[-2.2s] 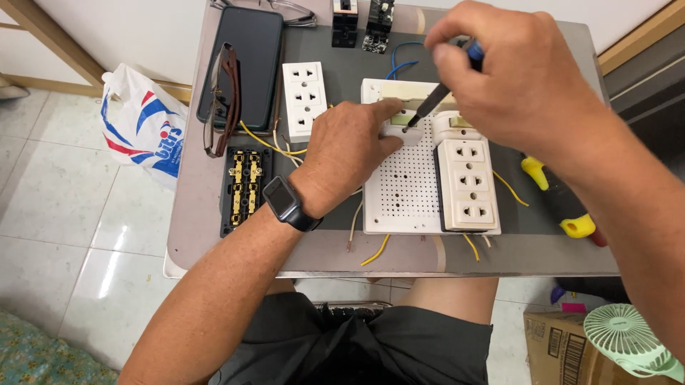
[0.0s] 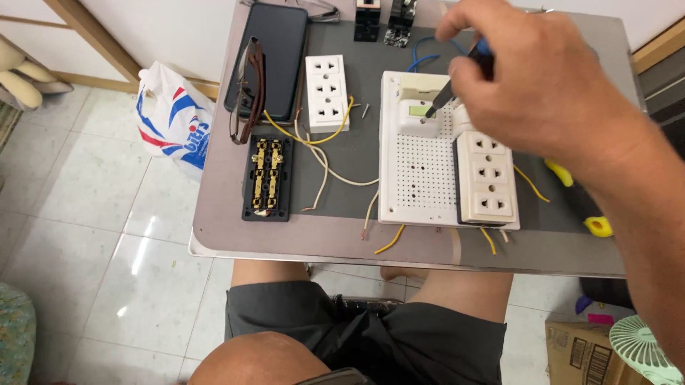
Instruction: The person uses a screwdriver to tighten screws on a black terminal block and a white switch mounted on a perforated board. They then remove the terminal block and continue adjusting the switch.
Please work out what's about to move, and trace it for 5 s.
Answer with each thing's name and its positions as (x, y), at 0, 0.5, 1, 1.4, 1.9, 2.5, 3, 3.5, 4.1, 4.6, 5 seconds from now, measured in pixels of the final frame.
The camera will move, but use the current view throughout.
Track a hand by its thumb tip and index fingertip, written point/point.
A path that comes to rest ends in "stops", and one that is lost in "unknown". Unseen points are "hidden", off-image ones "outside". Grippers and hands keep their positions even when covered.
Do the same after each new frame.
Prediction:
black screwdriver with blue cap: (456, 81) (461, 80) (460, 89) (458, 91) (449, 89) (448, 96) (460, 91) (461, 89) (467, 94) (470, 80) (439, 59)
left hand: (671, 125)/(635, 115) outside (405, 146)/(415, 102) (409, 143)/(415, 106) (409, 142)/(413, 109) (405, 138)/(394, 128) (407, 137)/(401, 124) (408, 139)/(409, 114) (420, 140)/(414, 106) (411, 139)/(412, 105) (410, 142)/(412, 108)
right hand: (472, 64)/(450, 44) (480, 59)/(458, 33) (450, 59)/(466, 65) (477, 71)/(452, 47) (441, 65)/(446, 55) (454, 63)/(439, 64) (469, 68)/(454, 58) (481, 81)/(458, 51) (483, 83)/(465, 49) (483, 55)/(476, 40) (437, 28)/(424, 28)

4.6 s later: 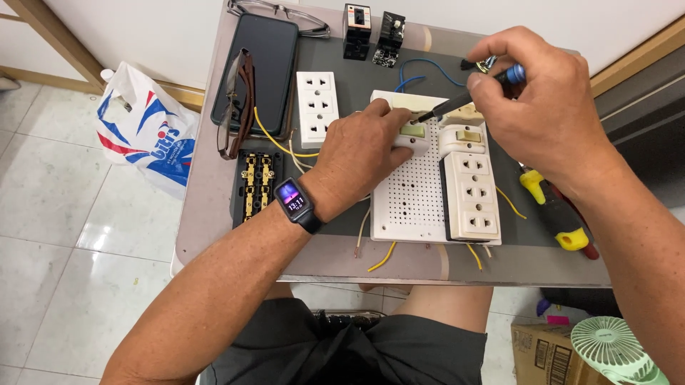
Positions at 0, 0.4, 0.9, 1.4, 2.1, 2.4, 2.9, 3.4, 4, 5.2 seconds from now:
black screwdriver with blue cap: (467, 97) (438, 77) (451, 81) (447, 78) (447, 77) (446, 80) (451, 80) (454, 80) (453, 81) (447, 78)
right hand: (480, 76)/(473, 62) (438, 48)/(424, 48) (459, 58)/(444, 56) (466, 63)/(441, 44) (459, 62)/(435, 38) (458, 61)/(437, 41) (459, 48)/(451, 52) (469, 61)/(446, 42) (456, 49)/(444, 53) (461, 48)/(439, 49)

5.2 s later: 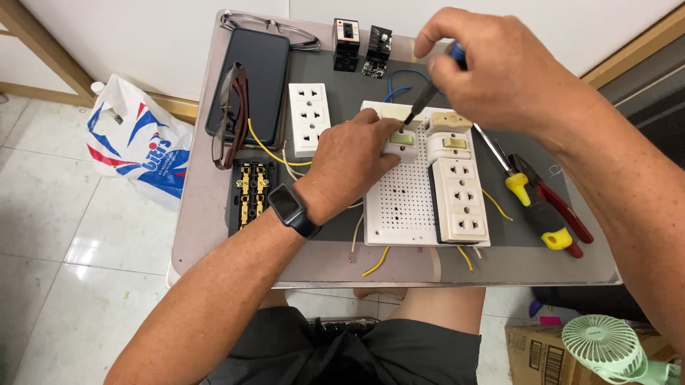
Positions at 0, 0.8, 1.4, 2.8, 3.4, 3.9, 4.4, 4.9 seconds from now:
black screwdriver with blue cap: (431, 89) (437, 97) (426, 93) (439, 94) (446, 97) (462, 117) (463, 118) (439, 126)
left hand: (396, 157)/(399, 126) (428, 157)/(379, 142) (425, 156)/(374, 155) (427, 154)/(376, 160) (426, 153)/(378, 153) stops
right hand: (444, 61)/(423, 62) (449, 59)/(436, 62) (439, 72)/(414, 51) (440, 60)/(440, 58) (451, 70)/(445, 59) (478, 93)/(469, 80) (481, 98)/(470, 84) (451, 103)/(434, 83)

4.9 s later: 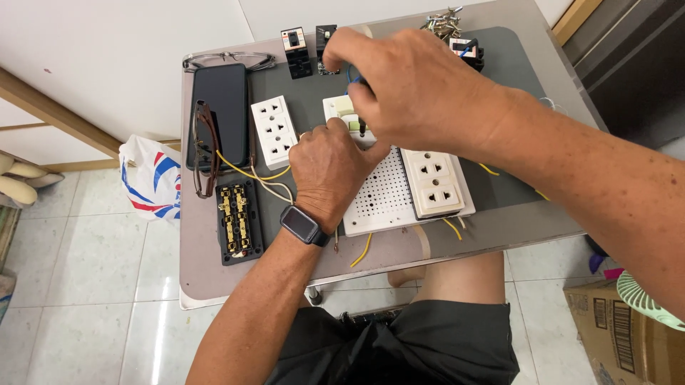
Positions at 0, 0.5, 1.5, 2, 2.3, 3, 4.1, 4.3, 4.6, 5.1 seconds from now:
black screwdriver with blue cap: (362, 107) (364, 95) hidden (422, 192) (416, 199) (465, 173) (477, 171) (473, 169) (472, 172) (468, 173)
white switch with green rocker: (360, 128) (360, 128) (349, 116) (350, 77) outside (231, 27) hidden hidden hidden hidden
left hand: (386, 133)/(339, 146) (387, 136)/(338, 146) (373, 117)/(328, 152) (382, 81)/(335, 106) outside/(275, 40) (251, 45)/(239, 50) (297, 156)/(293, 143) (280, 164)/(316, 136) (301, 160)/(320, 143) (286, 158)/(317, 141)

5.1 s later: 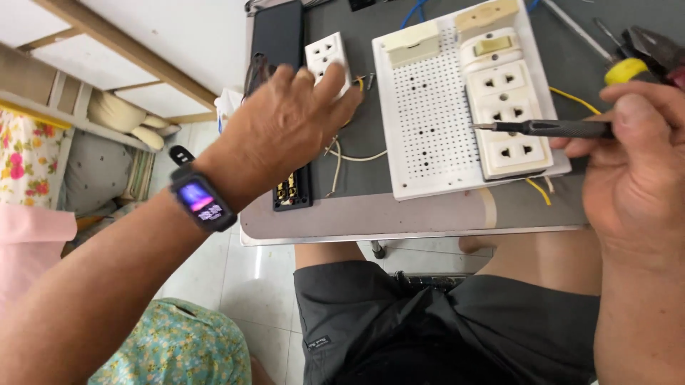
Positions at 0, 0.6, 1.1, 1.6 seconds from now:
black screwdriver with blue cap: (559, 128) (554, 121) (422, 133) (429, 151)
left hand: (321, 105)/(355, 85) (305, 117)/(310, 60) (296, 120)/(317, 59) (292, 108)/(332, 87)
right hand: (625, 105)/(605, 95) (632, 110)/(610, 90) (442, 124)/(452, 105) (440, 141)/(446, 130)

